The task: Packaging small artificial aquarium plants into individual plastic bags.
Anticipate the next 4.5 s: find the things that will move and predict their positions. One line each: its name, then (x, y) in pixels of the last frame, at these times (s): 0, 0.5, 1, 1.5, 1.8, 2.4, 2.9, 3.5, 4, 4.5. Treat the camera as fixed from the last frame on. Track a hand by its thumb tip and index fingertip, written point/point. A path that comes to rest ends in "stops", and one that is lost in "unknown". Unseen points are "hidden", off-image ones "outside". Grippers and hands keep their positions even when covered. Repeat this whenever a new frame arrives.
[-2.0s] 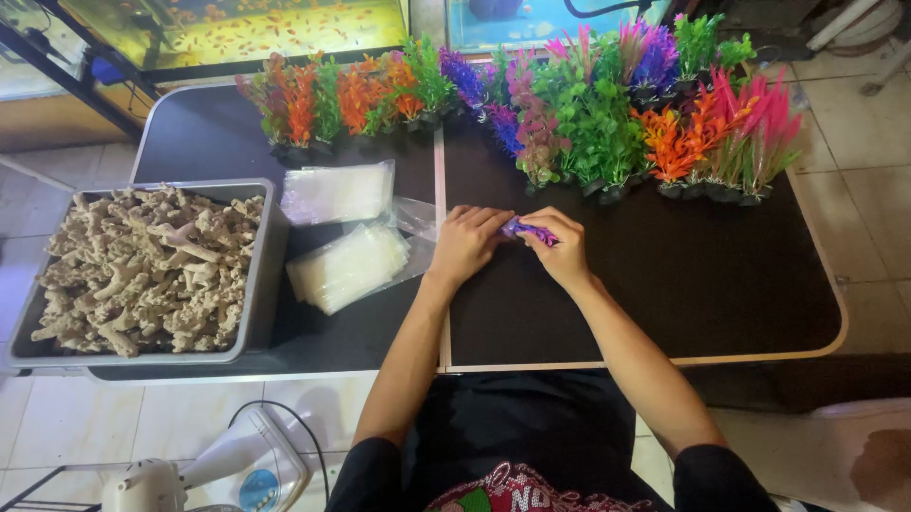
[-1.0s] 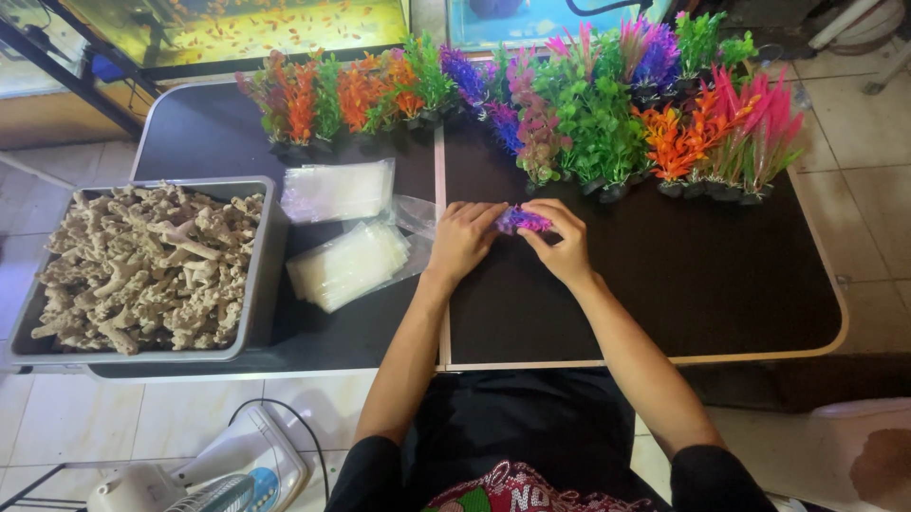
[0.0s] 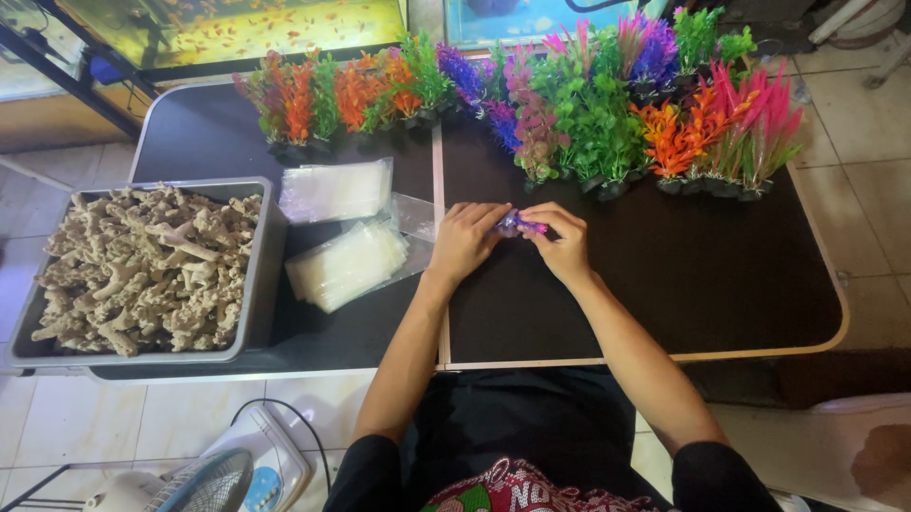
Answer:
right hand: (522, 222)/(520, 218) (520, 225)/(519, 220) (518, 225)/(516, 221) (516, 227)/(514, 223) (516, 227)/(513, 223) (512, 232)/(513, 220) (518, 224)/(520, 209) (522, 220)/(523, 215) (509, 235)/(520, 198) (518, 226)/(514, 222)

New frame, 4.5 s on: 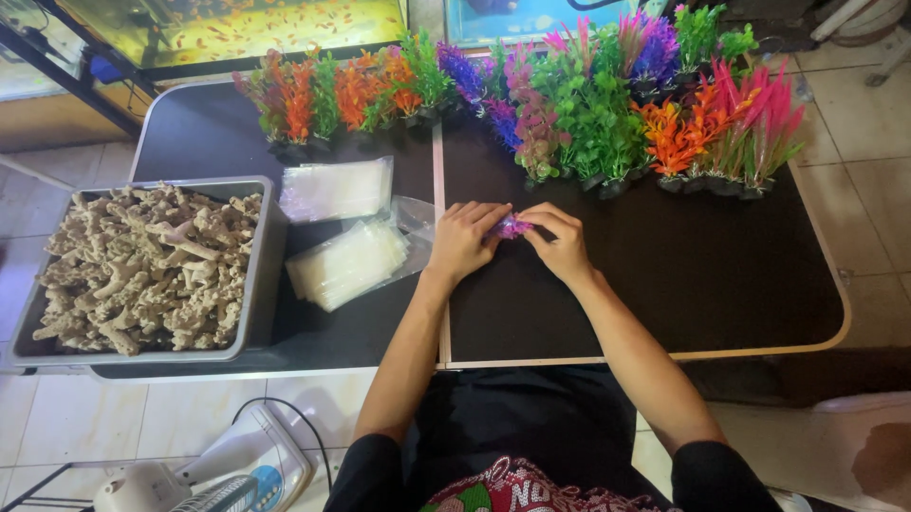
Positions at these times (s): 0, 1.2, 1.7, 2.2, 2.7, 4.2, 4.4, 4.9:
right hand: (518, 225)/(514, 221) (517, 227)/(514, 227) (513, 237)/(526, 189) (515, 226)/(517, 212) (517, 223)/(521, 217) stops

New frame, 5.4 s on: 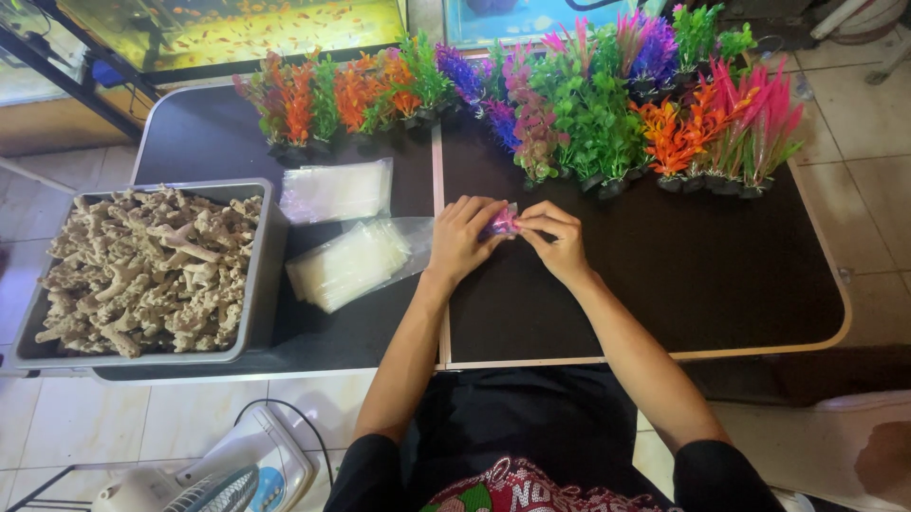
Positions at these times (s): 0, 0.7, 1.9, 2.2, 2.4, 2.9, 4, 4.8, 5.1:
small purple and pink artificial plant: (501, 223) (501, 225) (501, 218) (523, 236) (533, 264) (537, 253) (520, 271) (524, 252) (523, 250)
small clear plastic bag: (424, 236) (425, 238) (494, 227) (525, 266) (539, 288) (537, 255) (509, 285) (520, 268) (519, 266)
left hand: (510, 235)/(508, 205) (509, 238)/(508, 206) (527, 248)/(503, 191) (520, 248)/(523, 212) (510, 256)/(516, 253) (524, 257)/(519, 244) (511, 266)/(521, 238) (504, 231)/(517, 225) (506, 230)/(515, 224)
right hand: (514, 226)/(512, 224) (517, 227)/(512, 224) (519, 218)/(522, 217) (531, 227)/(539, 225) (543, 257)/(557, 257) (555, 269)/(557, 282) (552, 276)/(551, 271) (552, 236)/(552, 231) (557, 227)/(553, 226)

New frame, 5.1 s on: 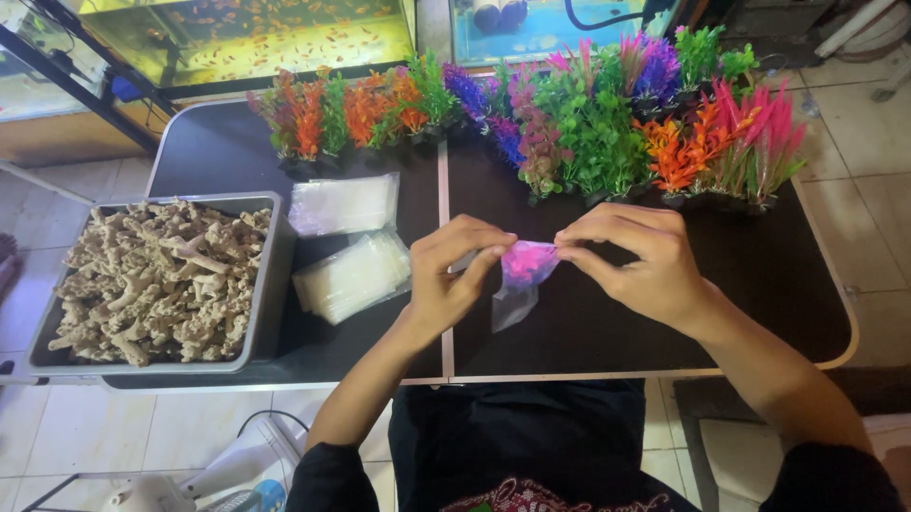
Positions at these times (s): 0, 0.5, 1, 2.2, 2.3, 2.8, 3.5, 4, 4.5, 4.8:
small purple and pink artificial plant: (525, 266) (529, 270) (541, 261) (577, 237) (608, 225) (645, 247) (573, 277) (555, 288) (527, 298) (527, 302)
small clear plastic bag: (521, 282) (526, 290) (543, 279) (574, 254) (597, 240) (659, 226) (591, 257) (562, 275) (539, 284) (541, 287)
left hand: (508, 245)/(517, 240) (503, 249)/(495, 205) (558, 285)/(544, 260) (527, 314)/(502, 238) (526, 313)/(504, 238) (527, 309)/(507, 238) (529, 306)/(511, 241) (548, 293)/(537, 258) (519, 282)/(517, 272) (518, 289)/(515, 279)
right hand: (558, 244)/(555, 242) (559, 244)/(557, 247) (539, 277)/(546, 222) (592, 198)/(602, 191) (636, 181)/(661, 168) (664, 179)/(710, 161) (599, 227)/(620, 210) (558, 263)/(577, 235) (550, 302)/(567, 260) (545, 295)/(552, 289)

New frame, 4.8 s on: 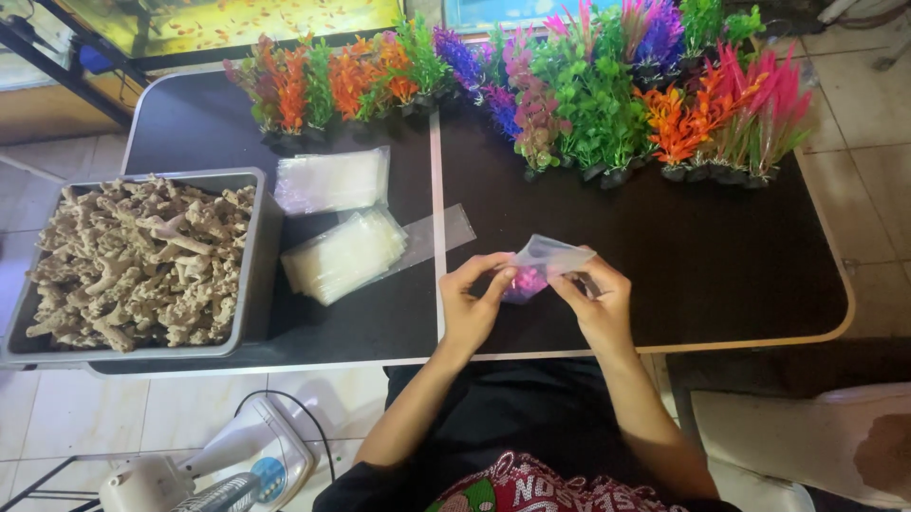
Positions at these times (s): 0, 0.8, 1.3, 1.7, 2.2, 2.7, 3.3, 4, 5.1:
small clear plastic bag: (539, 266) (540, 278) (540, 286) (540, 285) (542, 284) (543, 281) (545, 269) stops
left hand: (516, 268)/(513, 258) (522, 279)/(518, 261) (533, 272)/(529, 265) (532, 273)/(529, 266) (537, 283)/(527, 260) (524, 279)/(518, 275) (529, 281)/(519, 264) (521, 276)/(520, 270) (521, 276)/(520, 280)
right hand: (543, 275)/(550, 267) (551, 288)/(561, 262) (565, 271)/(570, 266) (565, 267)/(574, 259) (569, 264)/(583, 254) (575, 269)/(586, 253) (553, 292)/(563, 268) (555, 281)/(561, 271) (553, 279)/(559, 275)

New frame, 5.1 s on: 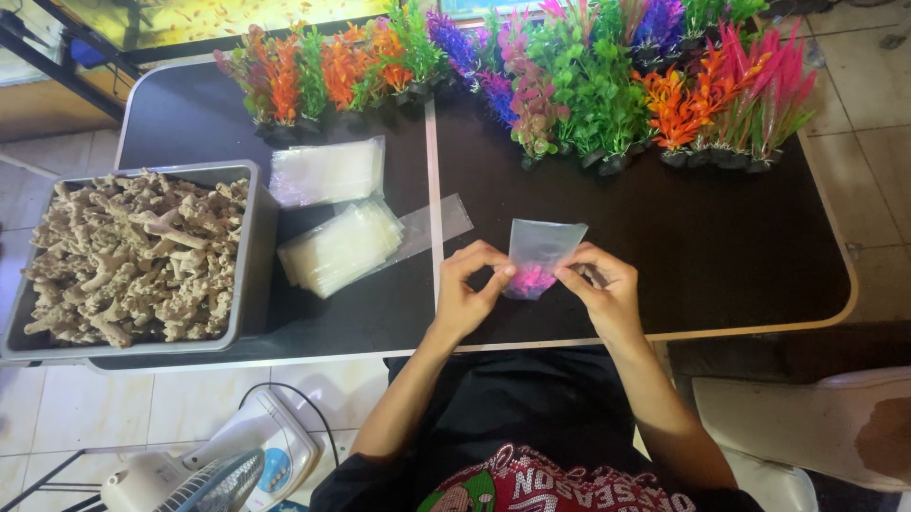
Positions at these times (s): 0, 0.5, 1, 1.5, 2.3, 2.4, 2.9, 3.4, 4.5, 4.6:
small purple and pink artificial plant: (531, 280) (531, 280) (530, 283) (532, 281) (533, 270) (533, 270) (545, 273) (552, 297) (542, 296) (539, 295)
small clear plastic bag: (539, 256) (538, 246) (531, 252) (532, 271) (535, 270) (534, 270) (544, 278) (549, 301) (543, 298) (541, 296)
left hand: (517, 266)/(516, 270) (513, 264)/(513, 271) (511, 266)/(504, 277) (518, 272)/(509, 267) (530, 295)/(523, 254) (529, 293)/(521, 256) (549, 290)/(532, 262) (485, 305)/(531, 240) (539, 351)/(544, 253) (545, 342)/(540, 251)
right hand: (550, 269)/(555, 264) (557, 270)/(571, 253) (554, 272)/(549, 263) (530, 304)/(550, 268) (532, 287)/(541, 250) (532, 286)/(541, 249) (564, 262)/(551, 247) (582, 259)/(552, 260) (544, 319)/(553, 240) (546, 317)/(552, 236)

